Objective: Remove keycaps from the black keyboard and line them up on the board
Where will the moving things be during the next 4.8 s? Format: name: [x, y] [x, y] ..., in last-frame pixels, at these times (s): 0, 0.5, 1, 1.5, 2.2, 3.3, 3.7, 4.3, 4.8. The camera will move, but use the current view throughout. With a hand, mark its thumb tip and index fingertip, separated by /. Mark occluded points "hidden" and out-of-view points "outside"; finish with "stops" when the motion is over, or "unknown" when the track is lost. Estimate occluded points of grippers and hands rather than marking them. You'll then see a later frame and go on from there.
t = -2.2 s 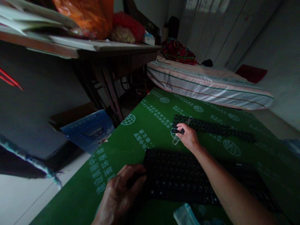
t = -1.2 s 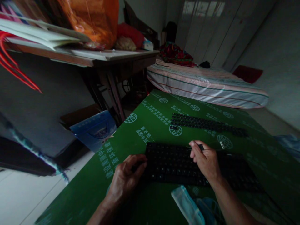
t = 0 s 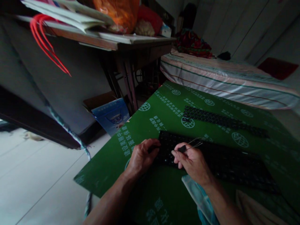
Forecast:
wire keycap puller with dark handle: [182, 149] [177, 152] [173, 152] [173, 150] [177, 150] [190, 148] [188, 151] [179, 159] [178, 156]
left hand: [156, 150]/[160, 145] [158, 151]/[161, 146] [166, 158]/[172, 151] [169, 155]/[173, 155] [169, 153]/[173, 151] [167, 152]/[167, 148] [165, 152]/[163, 147] [168, 154]/[167, 152] [169, 155]/[167, 151]
right hand: [173, 151]/[174, 153] [169, 155]/[170, 156] [167, 154]/[166, 154] [167, 151]/[166, 153] [170, 151]/[168, 154] [179, 145]/[179, 148] [181, 146]/[175, 144] [175, 155]/[167, 152] [173, 155]/[167, 151]

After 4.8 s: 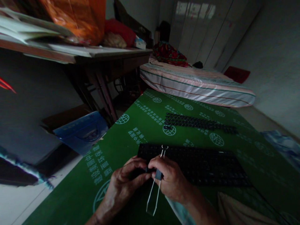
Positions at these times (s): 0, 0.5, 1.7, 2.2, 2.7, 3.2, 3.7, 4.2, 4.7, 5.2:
wire keycap puller with dark handle: [158, 174] [180, 131] [177, 129] [177, 128] [182, 128] [192, 147] [175, 166] [169, 168] [166, 168] [165, 171]
black keycap: [149, 170] [174, 130] [172, 128] [172, 127] [173, 128] hidden hidden hidden hidden hidden
left hand: [148, 175]/[147, 171] [148, 171]/[148, 166] [148, 173]/[149, 167] [148, 173]/[149, 167] [147, 172]/[150, 168] [147, 174]/[151, 170] [148, 175]/[151, 171] [148, 175]/[151, 171] [148, 176]/[151, 170] [154, 181]/[158, 170]
right hand: [154, 174]/[146, 172] [175, 133]/[175, 130] [174, 131]/[172, 128] [174, 131]/[172, 128] [175, 129]/[176, 126] [181, 143]/[178, 146] [165, 163]/[165, 170] [161, 165]/[160, 169] [159, 165]/[158, 170] [155, 175]/[157, 175]

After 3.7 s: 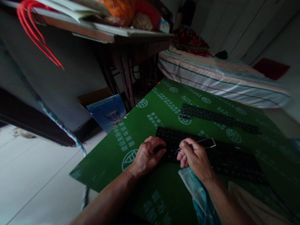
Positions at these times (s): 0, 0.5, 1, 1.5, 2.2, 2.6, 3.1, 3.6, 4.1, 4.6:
wire keycap puller with dark handle: [190, 147] [184, 148] [181, 147] [180, 150] [181, 147] [182, 149] [189, 146] [189, 147] [192, 149] [181, 157]
left hand: [164, 150]/[167, 148] [164, 150]/[167, 147] [165, 151]/[167, 147] [169, 156]/[173, 148] [171, 153]/[173, 150] [171, 152]/[173, 149] [173, 153]/[175, 149] [173, 154]/[173, 150] [170, 149]/[169, 147] [170, 149]/[168, 146]
right hand: [181, 142]/[180, 149] [177, 144]/[175, 148] [175, 144]/[173, 148] [170, 151]/[172, 152] [174, 144]/[171, 148] [176, 144]/[173, 149] [180, 142]/[179, 152] [180, 142]/[180, 153] [185, 141]/[177, 137] [177, 150]/[170, 150]

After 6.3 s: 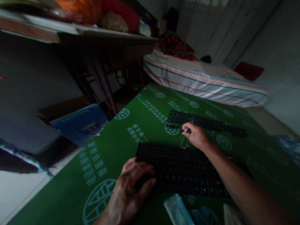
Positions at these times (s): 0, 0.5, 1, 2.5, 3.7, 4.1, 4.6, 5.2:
wire keycap puller with dark handle: [188, 131] [187, 129] [186, 128] [211, 146] [172, 174] [169, 171] [169, 172] [171, 175]
left hand: [153, 180]/[153, 174] [153, 181]/[154, 174] [152, 180]/[154, 173] [151, 178]/[155, 175] [152, 179]/[156, 175] [151, 179]/[156, 176] [157, 184]/[162, 174] [158, 178]/[166, 172]
right hand: [184, 133]/[182, 131] [183, 130]/[181, 128] [182, 130]/[180, 127] [200, 140]/[195, 141] [160, 180]/[160, 183] [159, 180]/[160, 180] [159, 174]/[160, 174] [166, 176]/[165, 176]

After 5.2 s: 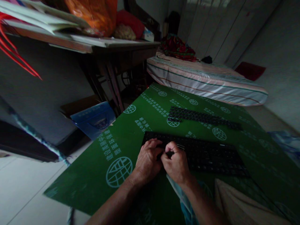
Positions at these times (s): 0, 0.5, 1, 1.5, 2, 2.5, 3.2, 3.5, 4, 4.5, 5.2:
wire keycap puller with dark handle: [170, 154] [176, 150] [175, 153] [178, 152] [176, 156] [175, 156] [189, 133] [190, 124] [188, 121] stops
black keycap: hidden hidden hidden [164, 150] [163, 152] [162, 152] [180, 131] [184, 123] [183, 121] stops
left hand: [160, 157]/[166, 153] [163, 155]/[165, 152] [164, 156]/[166, 157] [162, 155]/[161, 150] [163, 156]/[162, 152] stops
right hand: [167, 154]/[166, 154] [165, 150]/[170, 153] [163, 153]/[166, 156] [170, 149]/[166, 146] [167, 155]/[163, 152] [166, 155]/[163, 151] [181, 133]/[181, 131] [185, 125]/[185, 123] [184, 123]/[183, 120] stops

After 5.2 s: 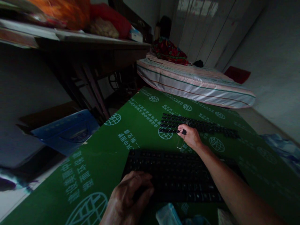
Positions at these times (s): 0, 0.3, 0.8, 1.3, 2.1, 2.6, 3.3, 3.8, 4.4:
wire keycap puller with dark handle: [184, 132] [185, 132] [203, 150] [190, 180] [171, 183] [170, 183] [170, 182] [170, 184] [174, 185]
left hand: [150, 189]/[154, 184] [151, 188]/[154, 183] [147, 186]/[151, 179] [146, 185]/[147, 176] [146, 187]/[148, 178] [146, 185]/[149, 177] [154, 193]/[164, 182] [157, 188]/[160, 193] [158, 184]/[159, 189]
right hand: [179, 134]/[178, 130] [179, 132]/[179, 129] [195, 145]/[192, 138] [176, 186]/[179, 184] [157, 189]/[160, 190] [157, 190]/[161, 191] [163, 183]/[163, 184] [166, 185]/[165, 185] [162, 184]/[163, 189]

